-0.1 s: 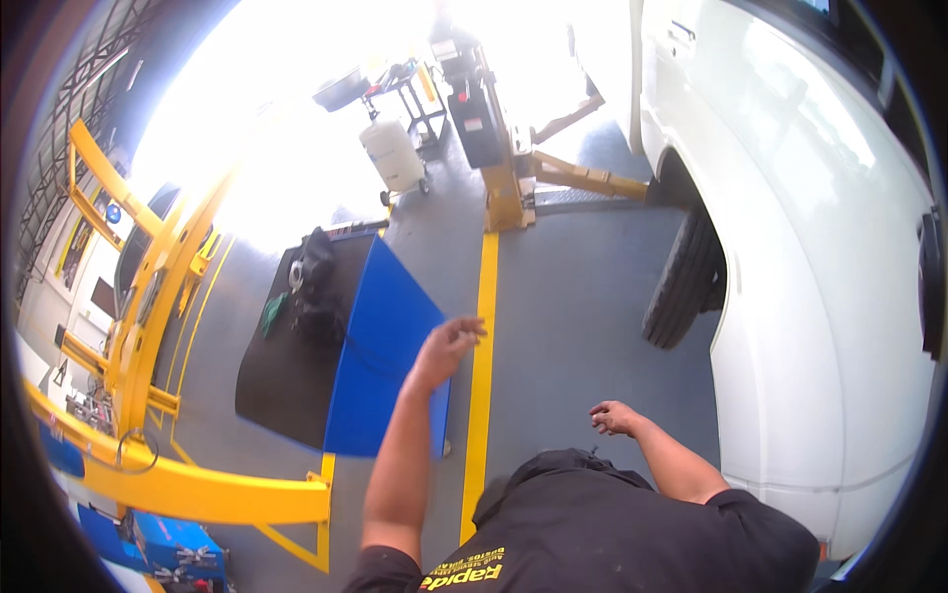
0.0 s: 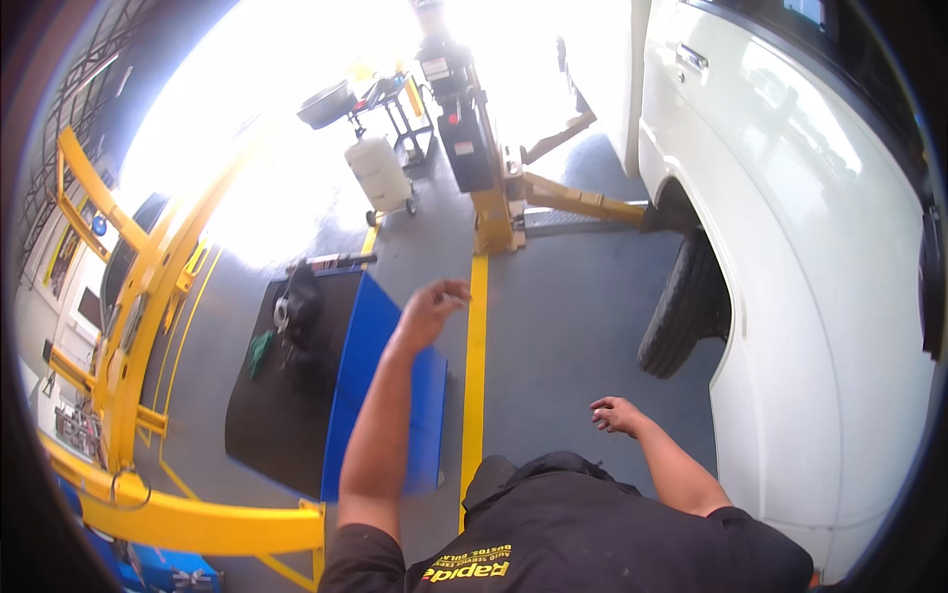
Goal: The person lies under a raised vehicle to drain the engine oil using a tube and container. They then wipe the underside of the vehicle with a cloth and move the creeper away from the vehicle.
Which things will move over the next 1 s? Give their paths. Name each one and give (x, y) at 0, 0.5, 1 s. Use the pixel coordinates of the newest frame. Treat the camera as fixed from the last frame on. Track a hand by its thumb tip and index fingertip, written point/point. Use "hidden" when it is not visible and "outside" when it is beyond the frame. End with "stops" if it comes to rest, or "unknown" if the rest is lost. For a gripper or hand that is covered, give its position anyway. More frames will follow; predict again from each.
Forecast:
left hand: (452, 302)/(464, 289) (424, 61)/(427, 50) (404, 66)/(402, 57)
right hand: (597, 414)/(593, 411) (579, 268)/(579, 269) (563, 172)/(562, 176)

